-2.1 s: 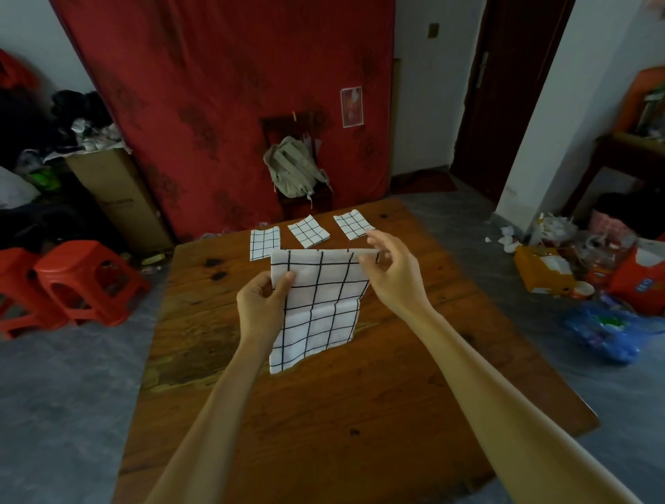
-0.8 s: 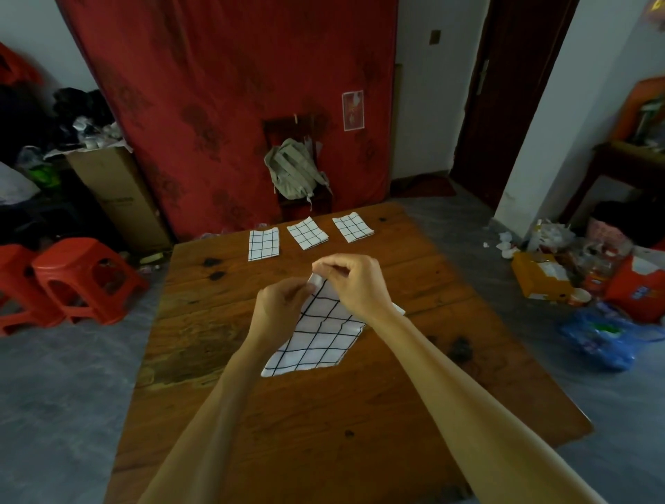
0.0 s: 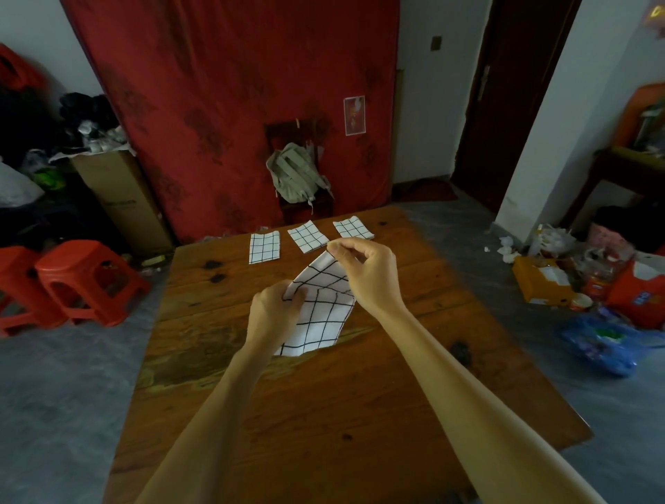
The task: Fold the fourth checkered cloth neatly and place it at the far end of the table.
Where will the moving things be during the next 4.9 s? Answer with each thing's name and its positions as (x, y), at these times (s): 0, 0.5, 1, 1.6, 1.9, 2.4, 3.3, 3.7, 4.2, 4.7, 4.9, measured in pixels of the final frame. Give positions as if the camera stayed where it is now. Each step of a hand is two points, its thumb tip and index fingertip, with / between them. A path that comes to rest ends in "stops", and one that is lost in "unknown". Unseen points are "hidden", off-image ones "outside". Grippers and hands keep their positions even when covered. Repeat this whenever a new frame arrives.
white checkered cloth: (322, 307) (314, 306) (318, 323) (326, 319) (323, 311) (310, 326) (311, 338) (309, 341) (315, 351) (310, 360) (309, 356)
left hand: (303, 287)/(295, 306) (295, 285)/(322, 269) (309, 272)/(314, 273) (323, 280)/(326, 281) (302, 263)/(304, 263) (297, 277)/(301, 279) (281, 312)/(280, 303) (264, 313)/(266, 304) (321, 312)/(320, 299) (293, 301)/(296, 302) (281, 294)/(284, 294)
right hand: (332, 246)/(330, 242) (327, 275)/(321, 259) (323, 286)/(320, 289) (326, 285)/(321, 291) (345, 289)/(340, 297) (369, 309)/(363, 308) (334, 303)/(328, 305) (342, 297)/(325, 309) (315, 317)/(303, 324) (315, 325)/(310, 337) (331, 328)/(322, 338)

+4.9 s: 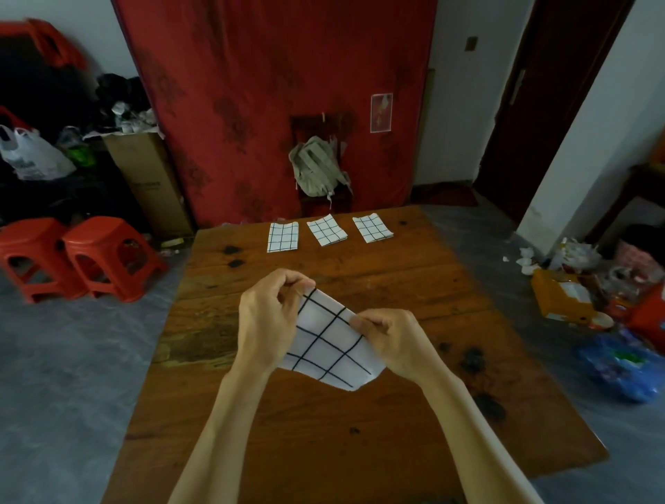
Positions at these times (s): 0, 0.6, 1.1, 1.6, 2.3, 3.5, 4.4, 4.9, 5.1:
white checkered cloth: (329, 343) (336, 340) (357, 353) (351, 347) (113, 455) outside outside (23, 205) (59, 183)
left hand: (307, 279)/(310, 279) (338, 289)/(338, 291) (338, 288)/(338, 287) (343, 300)/(346, 302) (40, 486)/(26, 471) outside outside (7, 200)/(16, 194) (48, 176)/(54, 171)
right hand: (353, 318)/(342, 327) (354, 313)/(343, 296) (381, 331)/(373, 339) (393, 338)/(387, 321) (142, 422)/(130, 420) outside outside (29, 196)/(36, 190) (64, 176)/(70, 170)

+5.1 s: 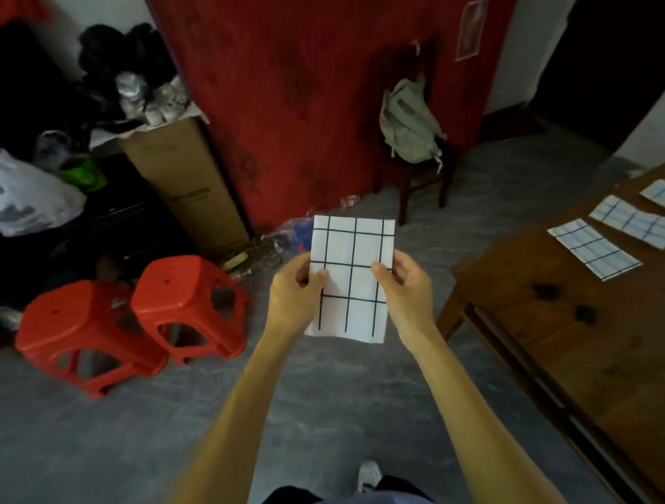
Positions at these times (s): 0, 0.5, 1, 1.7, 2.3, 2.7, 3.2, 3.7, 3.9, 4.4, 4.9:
white checkered cloth: (350, 279) (351, 184) (399, 143) (540, 140) (561, 189) (554, 245) (545, 266) stops
left hand: (321, 270)/(325, 255) (332, 174)/(335, 164) (388, 130)/(395, 122) (539, 129)/(551, 123) (577, 191)/(597, 197) (575, 242)/(595, 253) (563, 266)/(578, 275) (563, 269)/(579, 279) (582, 263)/(596, 272) (605, 239)/(622, 245) (610, 240)/(627, 247)
right hand: (372, 264)/(377, 247) (362, 184)/(377, 168) (411, 147)/(428, 137) (553, 151)/(574, 151) (560, 199)/(576, 208) (547, 259)/(554, 276) (538, 276)/(543, 293) (536, 280)/(546, 295) (546, 277)/(557, 290) (583, 239)/(596, 256) (584, 242)/(598, 258)

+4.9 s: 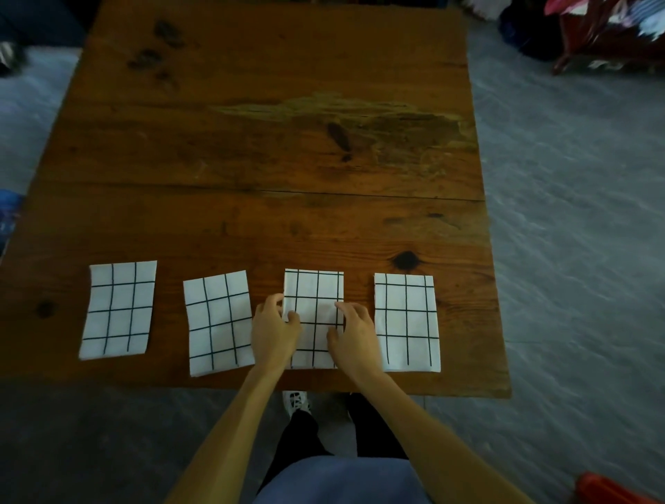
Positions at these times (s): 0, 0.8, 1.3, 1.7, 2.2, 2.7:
folded white checkered cloth: (219, 322) (218, 322) (211, 319) (207, 318) stops
left hand: (293, 309)/(281, 293) (200, 323)/(187, 301) (199, 315)/(185, 289) (177, 318)/(161, 292) (96, 320)/(74, 298) (95, 327)/(84, 304)
right hand: (333, 324)/(338, 297) (230, 330)/(244, 303) (220, 328)/(237, 301) (213, 317)/(223, 293) (123, 328)/(136, 312) (112, 346)/(125, 321)

